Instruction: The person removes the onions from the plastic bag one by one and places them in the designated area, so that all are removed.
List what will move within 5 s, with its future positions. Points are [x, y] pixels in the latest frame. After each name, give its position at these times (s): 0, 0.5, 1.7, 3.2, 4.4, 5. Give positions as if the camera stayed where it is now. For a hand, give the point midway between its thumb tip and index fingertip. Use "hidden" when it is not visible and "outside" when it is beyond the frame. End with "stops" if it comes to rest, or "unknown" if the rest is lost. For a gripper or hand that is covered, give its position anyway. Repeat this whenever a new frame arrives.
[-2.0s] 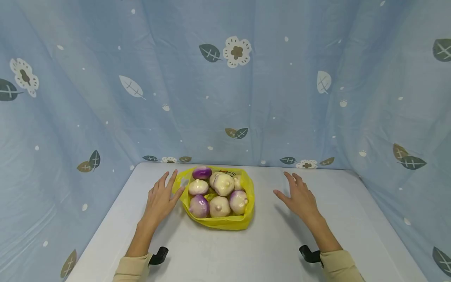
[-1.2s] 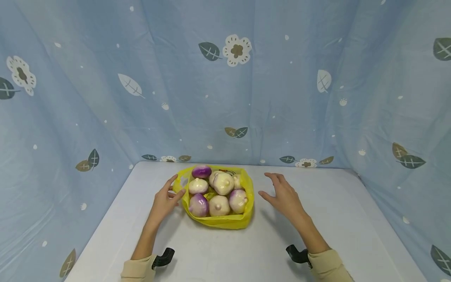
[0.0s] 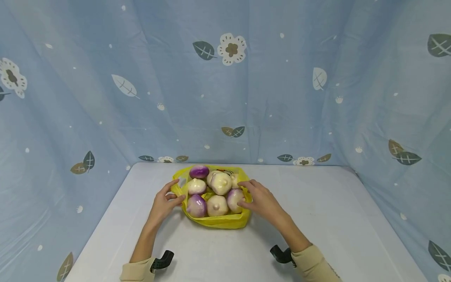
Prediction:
white and purple onion: [235, 201] [235, 201] [236, 202] [242, 186] [266, 182] [266, 184]
right hand: [237, 196] [235, 201] [234, 203] [241, 186] [265, 182] [266, 183]

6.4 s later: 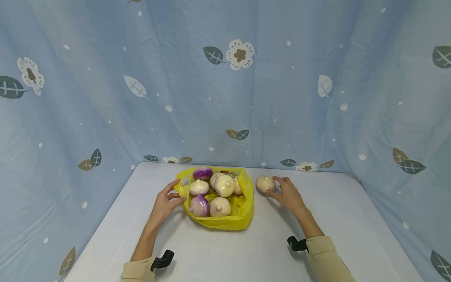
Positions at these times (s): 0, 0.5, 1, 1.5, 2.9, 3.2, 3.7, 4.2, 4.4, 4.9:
right hand: [270, 186] [268, 185] [262, 180] [252, 179] [227, 186] [224, 186] stops

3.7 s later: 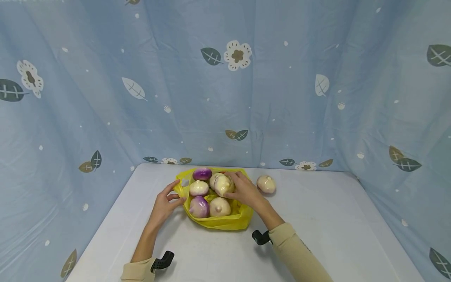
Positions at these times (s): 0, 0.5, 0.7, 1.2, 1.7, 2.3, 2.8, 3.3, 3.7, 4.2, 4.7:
white and purple onion: [224, 186] [224, 185] [224, 185] [224, 187] [224, 186] [228, 184] [235, 181] [241, 180] [247, 179] [255, 179] [264, 178]
right hand: [222, 186] [222, 186] [222, 186] [222, 186] [223, 186] [227, 185] [233, 182] [240, 181] [247, 180] [255, 181] [264, 179]

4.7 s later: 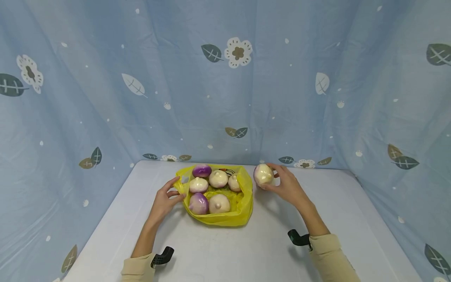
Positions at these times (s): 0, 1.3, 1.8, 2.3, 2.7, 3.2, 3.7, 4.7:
white and purple onion: [264, 175] [285, 180] [288, 182] stops
right hand: [264, 177] [287, 180] [290, 182] [290, 183] [289, 184] [288, 183] stops

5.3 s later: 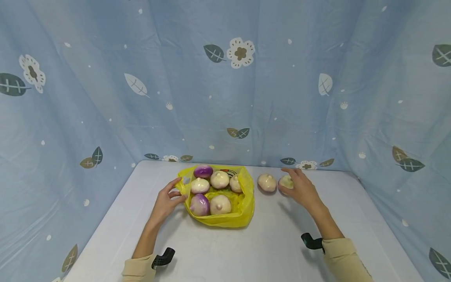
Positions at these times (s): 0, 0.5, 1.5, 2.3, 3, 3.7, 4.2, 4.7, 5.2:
right hand: [280, 179] [270, 180] [239, 188] [226, 197] [220, 204] stops

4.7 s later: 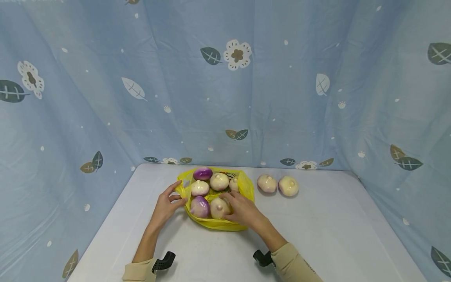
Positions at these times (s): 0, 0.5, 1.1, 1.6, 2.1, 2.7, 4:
white onion: [220, 208] [221, 208] [221, 208] [221, 206] [223, 204] [229, 199] [254, 191]
right hand: [219, 210] [220, 209] [220, 208] [220, 208] [221, 206] [228, 201] [255, 193]

